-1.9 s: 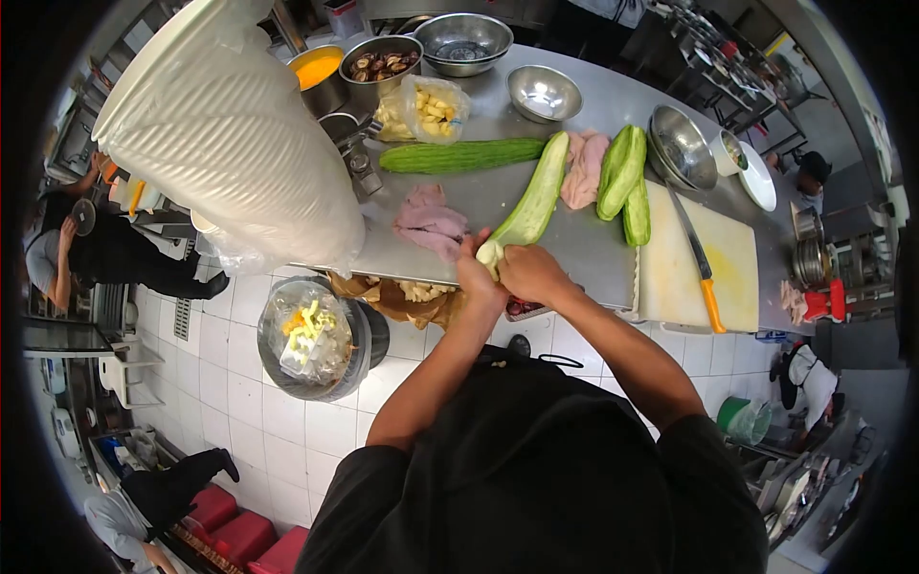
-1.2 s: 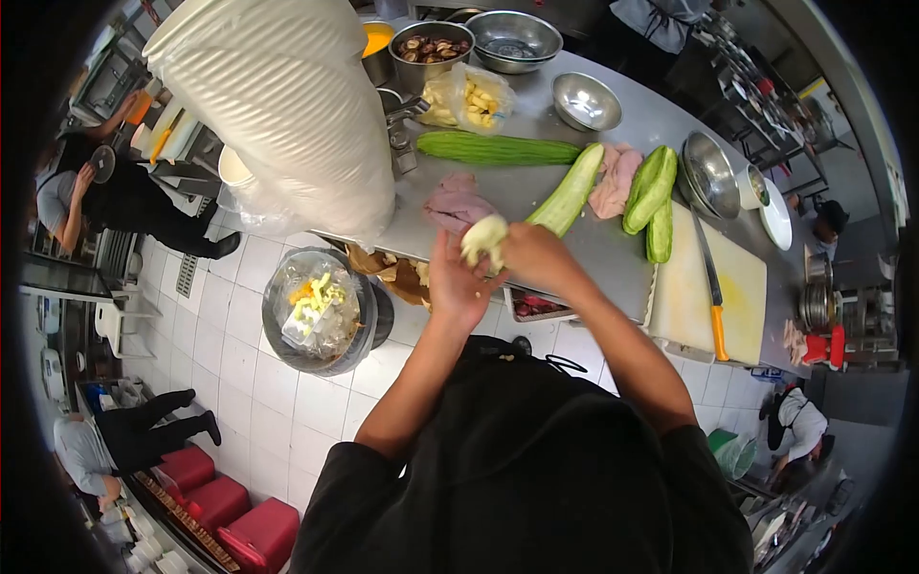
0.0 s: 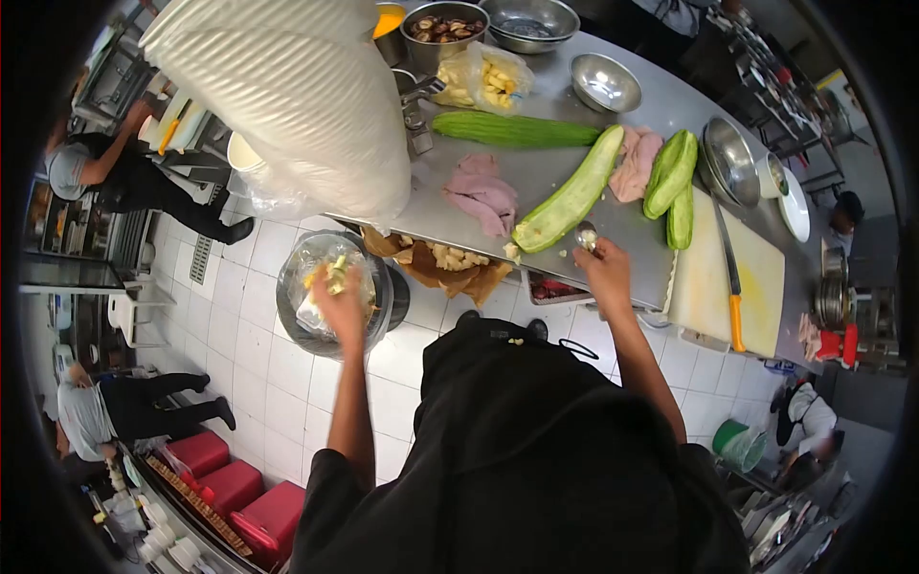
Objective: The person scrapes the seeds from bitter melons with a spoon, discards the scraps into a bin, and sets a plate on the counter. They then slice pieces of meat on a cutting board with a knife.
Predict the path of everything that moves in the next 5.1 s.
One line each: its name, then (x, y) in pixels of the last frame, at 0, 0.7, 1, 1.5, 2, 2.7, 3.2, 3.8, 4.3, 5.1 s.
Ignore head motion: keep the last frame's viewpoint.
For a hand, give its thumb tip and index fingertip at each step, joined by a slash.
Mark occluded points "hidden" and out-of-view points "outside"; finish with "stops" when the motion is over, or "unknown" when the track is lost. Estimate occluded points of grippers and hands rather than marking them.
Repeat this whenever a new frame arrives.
long bitter melon half: (574, 197) (574, 197) (574, 197) (574, 197) (579, 196) (586, 186) stops
metal spoon: (587, 241) (530, 234) (502, 276) (565, 241) (614, 172) (586, 208) (601, 191) (583, 211) (591, 204) (581, 230)
left hand: (355, 268)/(326, 265) (495, 258)/(500, 254) (491, 251)/(510, 253) (458, 260)/(468, 267) (549, 247)/(532, 212) (557, 241)/(544, 205) (558, 240)/(542, 203) (562, 235)/(539, 199) stops
right hand: (577, 251)/(581, 254) (520, 243)/(525, 236) (499, 278)/(499, 265) (547, 245)/(555, 238) (618, 177)/(619, 178) (587, 215)/(589, 213) (598, 198)/(598, 195) (575, 216)/(576, 210) (583, 203)/(582, 193) (558, 232)/(558, 220)

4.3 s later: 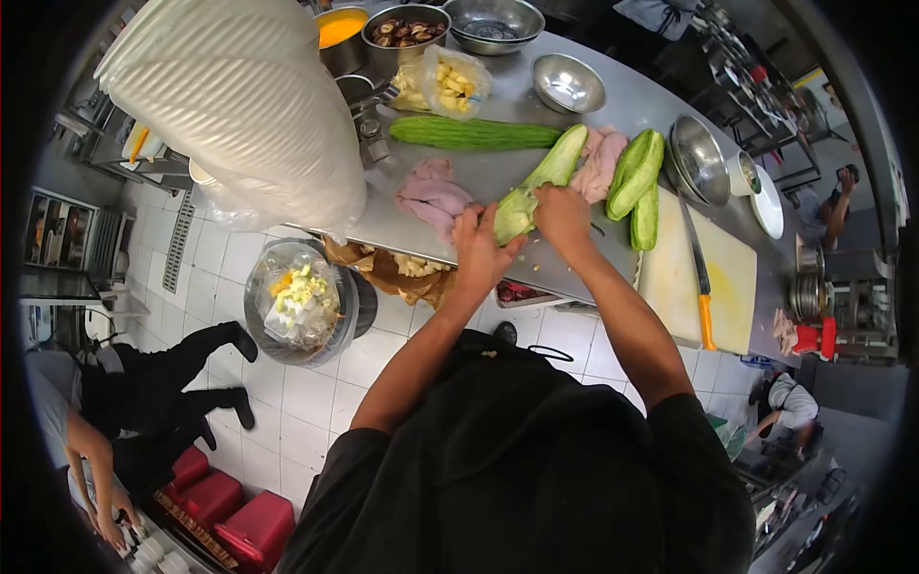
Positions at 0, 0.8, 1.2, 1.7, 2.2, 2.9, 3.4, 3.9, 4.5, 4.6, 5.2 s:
metal spoon: (550, 208) (540, 235) (541, 222) (572, 177) (543, 228) (537, 257) (533, 239) (529, 237) (533, 246) (531, 252) (556, 206)
left hand: (518, 241)/(494, 206) (516, 236)/(489, 203) (518, 239)/(488, 203) (485, 223)/(471, 210) (506, 238)/(493, 214) (486, 214)/(507, 208) (467, 207)/(497, 201) (473, 210)/(499, 202) stops
right hand: (541, 207)/(540, 197) (515, 237)/(515, 225) (521, 221)/(526, 218) (573, 184)/(574, 183) (538, 239)/(541, 237) (524, 263)/(527, 262) (523, 240)/(528, 235) (523, 240)/(526, 233) (518, 246)/(517, 237) (517, 255)/(515, 244) (549, 218)/(555, 212)

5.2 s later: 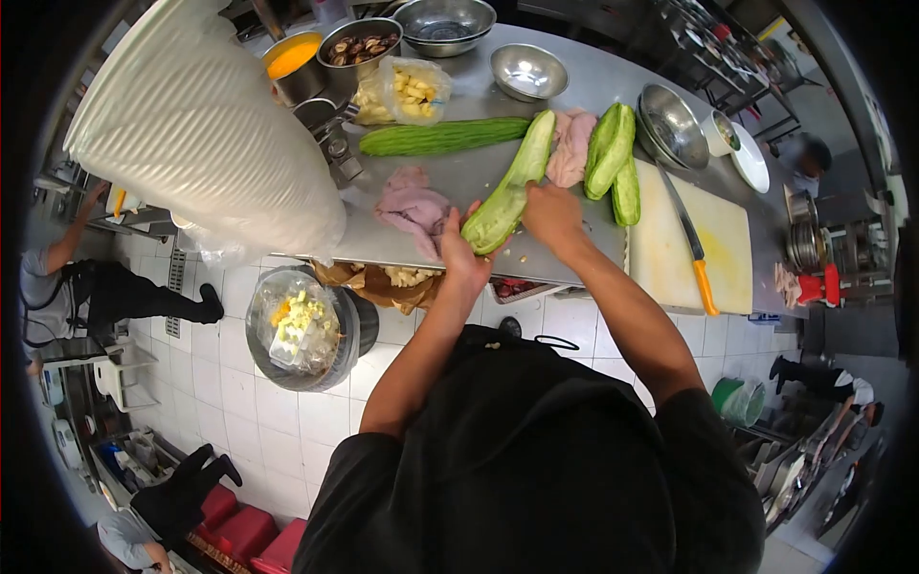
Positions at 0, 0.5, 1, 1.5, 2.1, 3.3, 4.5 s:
long bitter melon half: (514, 185) (519, 182) (512, 183) (509, 186) (509, 186) (483, 215) (479, 224)
metal spoon: (533, 195) (515, 258) (498, 235) (410, 309) (518, 207) (569, 195) (517, 205)
left hand: (454, 211)/(481, 201) (453, 213)/(483, 199) (466, 234)/(439, 204) (395, 302)/(394, 291) (282, 325)/(277, 321) (419, 263)/(422, 251) (462, 297)/(452, 271)
right hand: (527, 208)/(533, 201) (501, 262)/(503, 260) (498, 246)/(498, 255) (422, 315)/(428, 330) (499, 217)/(515, 230) (574, 211)/(574, 208) (520, 210)/(520, 208)

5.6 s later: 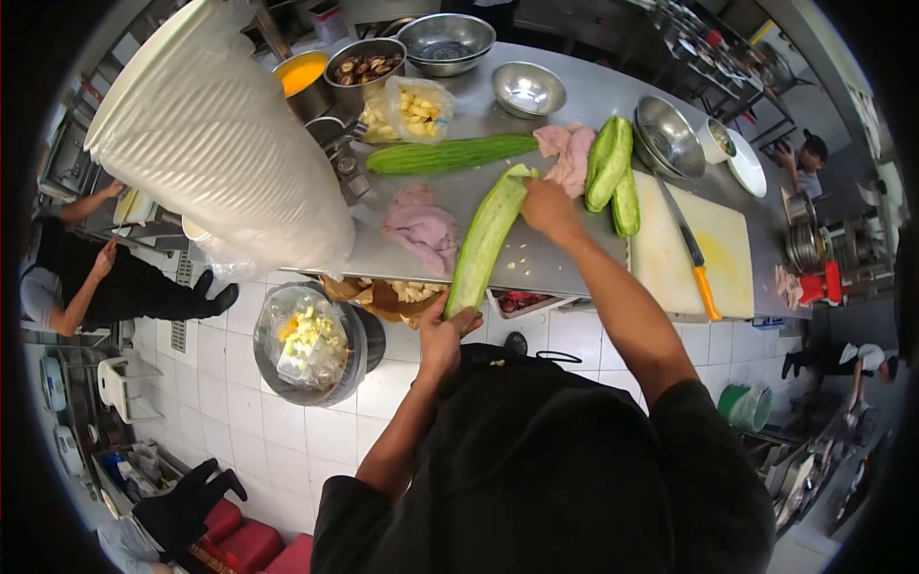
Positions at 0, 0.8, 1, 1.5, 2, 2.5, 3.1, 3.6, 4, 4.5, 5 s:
long bitter melon half: (484, 238) (468, 233) (470, 232) (468, 232) (471, 231) (475, 218) (483, 216) (487, 213) stops
metal spoon: (533, 187) (488, 237) (507, 193) (490, 216) (505, 218) (503, 223) (502, 241) (503, 252) (507, 268) (509, 262) (506, 270)
left hand: (470, 309)/(463, 287) (462, 303)/(455, 279) (457, 293)/(452, 274) (458, 296)/(454, 279) (447, 282)/(455, 270) (422, 263)/(452, 247) (423, 260)/(459, 244) (426, 258)/(461, 244) (429, 254)/(460, 242) (420, 255)/(457, 240) (433, 257)/(457, 240)
right hand: (528, 198)/(527, 189) (491, 249)/(479, 239) (509, 208)/(501, 202) (491, 220)/(491, 217) (497, 225)/(495, 222) (485, 238)/(486, 235) (485, 264)/(488, 261) (489, 267)/(492, 265) (491, 288)/(489, 279) (498, 266)/(500, 264) (487, 289)/(490, 284)

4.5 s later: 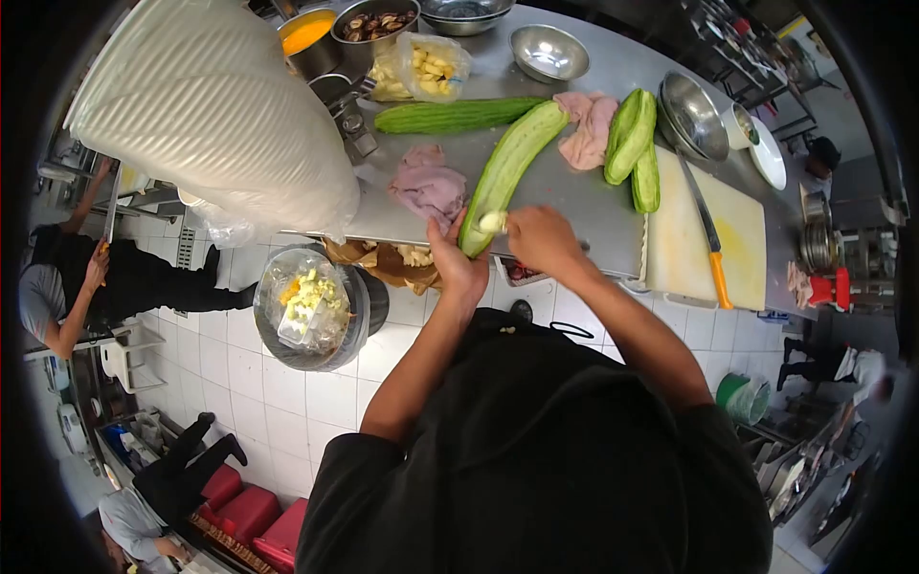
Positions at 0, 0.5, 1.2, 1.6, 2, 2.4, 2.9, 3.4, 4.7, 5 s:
long bitter melon half: (501, 174) (502, 173) (505, 172) (505, 172) (502, 176) (505, 170) (501, 164) (501, 164) (534, 216) (540, 216)
metal spoon: (523, 231) (519, 239) (520, 240) (525, 229) (532, 175) (509, 220) (411, 264) (437, 250) (613, 226) (612, 211)
left hand: (428, 219)/(468, 205) (442, 221)/(468, 205) (435, 218)/(467, 207) (437, 221)/(470, 211) (457, 217)/(478, 212) (460, 212)/(464, 206) (412, 278)/(401, 252) (304, 314)/(287, 305) (484, 184)/(489, 182) (474, 233)/(473, 220)
right hand: (511, 235)/(513, 232) (498, 258)/(501, 253) (502, 253)/(504, 245) (508, 241)/(508, 234) (517, 179)/(519, 175) (505, 226)/(509, 227) (430, 282)/(433, 284) (442, 267)/(448, 262) (607, 232)/(614, 221) (615, 217)/(615, 216)

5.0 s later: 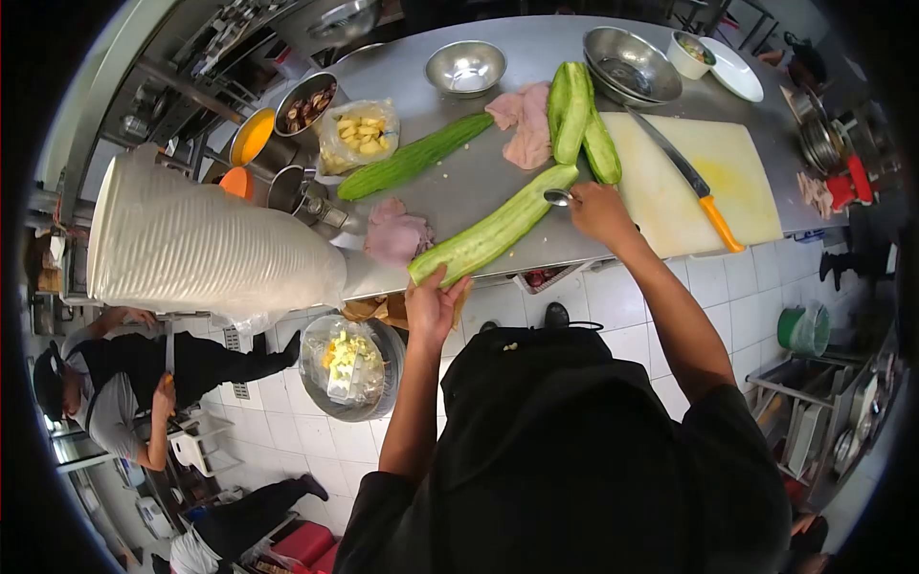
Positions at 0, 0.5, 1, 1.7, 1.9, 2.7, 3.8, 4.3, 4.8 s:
long bitter melon half: (498, 231) (500, 247) (505, 243) (515, 242) (516, 239) (504, 212) (491, 186) stops
metal spoon: (569, 199) (545, 224) (531, 239) (473, 292) (486, 287) (490, 243) (438, 212) stops
mauve-pink cloth: (396, 234) (396, 234) (396, 234) (396, 234) (396, 234) (396, 234) (396, 238) (392, 239) (385, 249)
left hand: (440, 268)/(438, 256) (445, 291)/(437, 277) (455, 286)/(451, 268) (426, 275)/(459, 263) (430, 275)/(462, 263) (406, 206)/(433, 205) (399, 252)/(380, 235) (382, 253)/(375, 252) (386, 252)/(379, 241)
right hand: (572, 205)/(574, 203) (547, 242)/(550, 232) (533, 252)/(535, 249) (475, 302)/(481, 296) (486, 295)/(492, 290) (492, 256)/(497, 267) (447, 220)/(445, 217) (700, 204)/(706, 203) (676, 248)/(679, 241)

